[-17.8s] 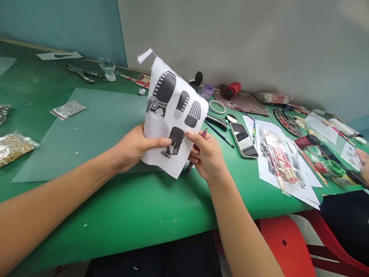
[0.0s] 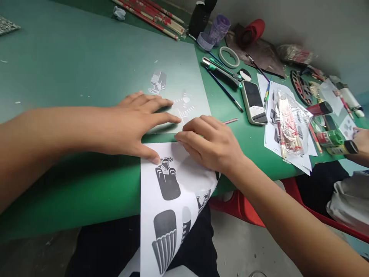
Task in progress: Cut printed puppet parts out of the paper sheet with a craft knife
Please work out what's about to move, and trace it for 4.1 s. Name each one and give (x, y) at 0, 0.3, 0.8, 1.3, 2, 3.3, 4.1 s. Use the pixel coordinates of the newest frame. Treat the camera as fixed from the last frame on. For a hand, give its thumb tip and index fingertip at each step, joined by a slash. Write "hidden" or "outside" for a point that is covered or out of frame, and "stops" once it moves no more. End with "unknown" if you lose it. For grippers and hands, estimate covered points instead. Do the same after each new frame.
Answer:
slim dark red craft knife: (213, 128) (201, 150) (198, 152) (199, 152) (200, 152) (203, 152) (206, 151)
right hand: (183, 138)/(177, 141) (174, 150)/(167, 155) (173, 153)/(168, 160) (173, 153)/(168, 161) (174, 154)/(170, 159) (181, 154)/(178, 159) (186, 153)/(179, 158)

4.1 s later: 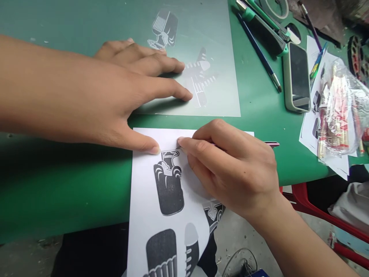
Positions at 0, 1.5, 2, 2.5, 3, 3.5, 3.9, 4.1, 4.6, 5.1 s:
white paper sheet printed with puppet parts: (170, 219) (174, 217) (192, 223) (222, 171) (276, 175) (268, 165) (277, 153) (214, 149) (214, 129) (210, 126)
slim dark red craft knife: (228, 145) (301, 176) (291, 223) (328, 76) (217, 179) (217, 161) (216, 146) (217, 120) hidden hidden
left hand: (158, 146)/(187, 98) (144, 167)/(187, 110) (144, 162)/(190, 101) (154, 168)/(185, 132) (159, 163)/(193, 135) (161, 164)/(197, 128) (168, 129)/(196, 83) (157, 82)/(180, 58) (159, 156)/(193, 120) (157, 160)/(192, 120)
right hand: (197, 145)/(186, 151) (300, 173)/(283, 175) (297, 224)/(272, 217) (244, 108)/(232, 113) (192, 180)/(179, 182) (187, 177)/(181, 192) (206, 134)/(194, 144) (203, 114)/(190, 123) (177, 151)/(172, 157) (174, 155)/(174, 166)

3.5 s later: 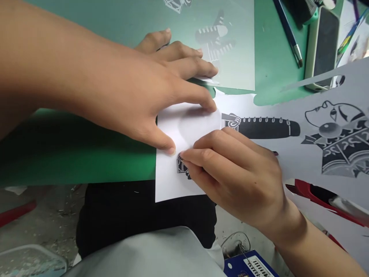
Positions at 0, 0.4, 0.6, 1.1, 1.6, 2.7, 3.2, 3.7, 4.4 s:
white paper sheet printed with puppet parts: (277, 146) (287, 135) (223, 132) (227, 112) (223, 109) (224, 106) (223, 106) (222, 115) (213, 145)
slim dark red craft knife: (227, 142) (228, 128) (232, 102) hidden hidden (246, 129) (246, 128) (235, 118) (220, 103)
left hand: (173, 145)/(208, 112) (180, 111)/(210, 62) (171, 60)/(196, 31) (173, 137)/(205, 103) (170, 142)/(204, 103) (166, 137)/(201, 104) (166, 138)/(198, 105) (168, 144)/(200, 106) (171, 133)/(196, 103)
right hand: (197, 158)/(191, 170) (219, 116)/(206, 126) (218, 96)/(203, 106) (189, 133)/(183, 139) (186, 137)/(185, 147) (189, 139)/(184, 146) (187, 139)/(185, 147) (200, 134)/(195, 142) (195, 128)/(184, 139)

